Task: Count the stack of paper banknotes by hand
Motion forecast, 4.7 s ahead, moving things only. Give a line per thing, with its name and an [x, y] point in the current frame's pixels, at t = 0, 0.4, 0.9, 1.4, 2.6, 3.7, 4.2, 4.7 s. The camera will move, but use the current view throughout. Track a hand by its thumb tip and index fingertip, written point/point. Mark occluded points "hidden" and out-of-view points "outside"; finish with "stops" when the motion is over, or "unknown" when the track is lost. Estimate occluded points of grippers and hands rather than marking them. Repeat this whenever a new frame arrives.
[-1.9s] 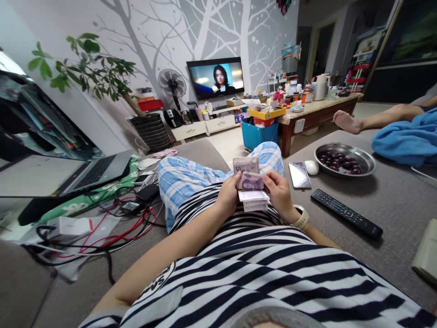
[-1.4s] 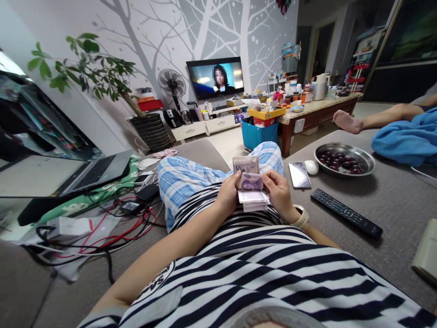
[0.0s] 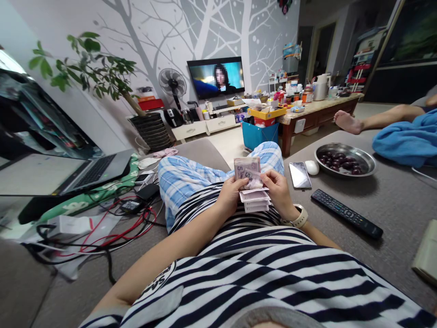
left hand: [251, 177]/[250, 176] [244, 169]/[248, 174] [243, 169]/[249, 174] [244, 170]/[248, 175] [250, 176]/[249, 176] [247, 169]/[246, 178] stops

